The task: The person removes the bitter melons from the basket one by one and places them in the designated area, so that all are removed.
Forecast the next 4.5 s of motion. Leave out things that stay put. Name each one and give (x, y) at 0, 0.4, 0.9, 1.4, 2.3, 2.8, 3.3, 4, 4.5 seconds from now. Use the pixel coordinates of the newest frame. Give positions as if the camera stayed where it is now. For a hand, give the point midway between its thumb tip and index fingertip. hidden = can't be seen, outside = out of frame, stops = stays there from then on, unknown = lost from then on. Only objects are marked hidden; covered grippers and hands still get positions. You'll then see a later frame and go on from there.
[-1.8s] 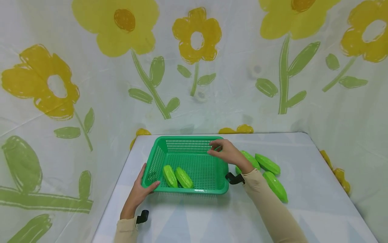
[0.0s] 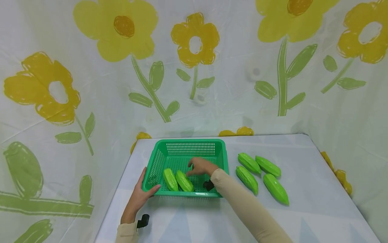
green bitter melon: (184, 181) (184, 181) (184, 181) (184, 181) (185, 181) (186, 180) (186, 178) (187, 175) (190, 172)
right hand: (185, 173) (183, 177) (183, 178) (182, 180) (183, 181) (184, 179) (184, 177) (186, 174) (189, 172)

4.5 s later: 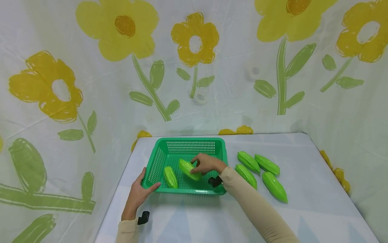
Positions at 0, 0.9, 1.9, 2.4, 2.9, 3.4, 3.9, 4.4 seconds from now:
green bitter melon: (190, 169) (194, 166) (199, 160) (204, 158) (209, 157) (215, 156) (221, 158) (226, 159)
right hand: (189, 170) (194, 166) (199, 159) (204, 157) (209, 157) (215, 156) (222, 157) (227, 160)

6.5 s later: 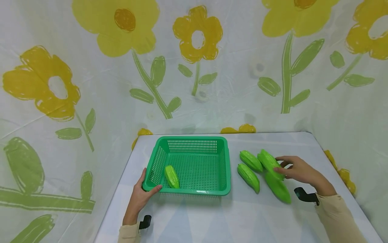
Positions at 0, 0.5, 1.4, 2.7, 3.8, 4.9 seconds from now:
green bitter melon: (271, 165) (278, 166) (287, 171) (297, 185) (296, 188) (297, 189)
right hand: (274, 166) (281, 167) (291, 172) (300, 185) (300, 189) (284, 167)

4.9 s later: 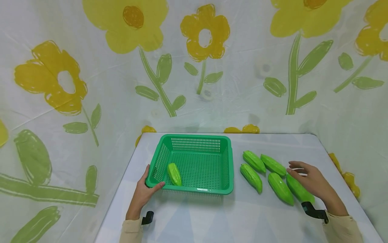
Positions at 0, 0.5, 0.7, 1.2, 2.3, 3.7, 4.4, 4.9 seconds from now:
right hand: (288, 168) (261, 160) (247, 159) (210, 163) (175, 175) (173, 180) (174, 178) (173, 176)

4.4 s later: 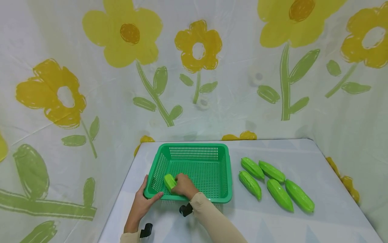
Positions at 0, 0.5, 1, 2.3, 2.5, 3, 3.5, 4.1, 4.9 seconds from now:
green bitter melon: (172, 184) (171, 182) (171, 179) (181, 172) (183, 171) (190, 169) (197, 167) (209, 167) (230, 170)
right hand: (172, 187) (172, 184) (172, 182) (180, 175) (182, 173) (189, 171) (196, 169) (209, 168) (230, 172)

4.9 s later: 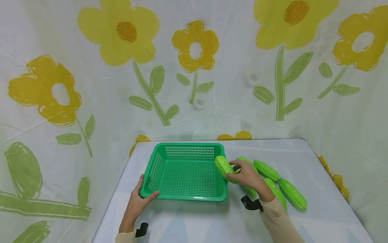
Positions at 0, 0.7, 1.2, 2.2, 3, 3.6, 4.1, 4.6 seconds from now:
green bitter melon: (226, 169) (244, 175) (255, 180) (268, 199) (269, 206) stops
right hand: (226, 171) (244, 177) (257, 182) (270, 199) (271, 207) stops

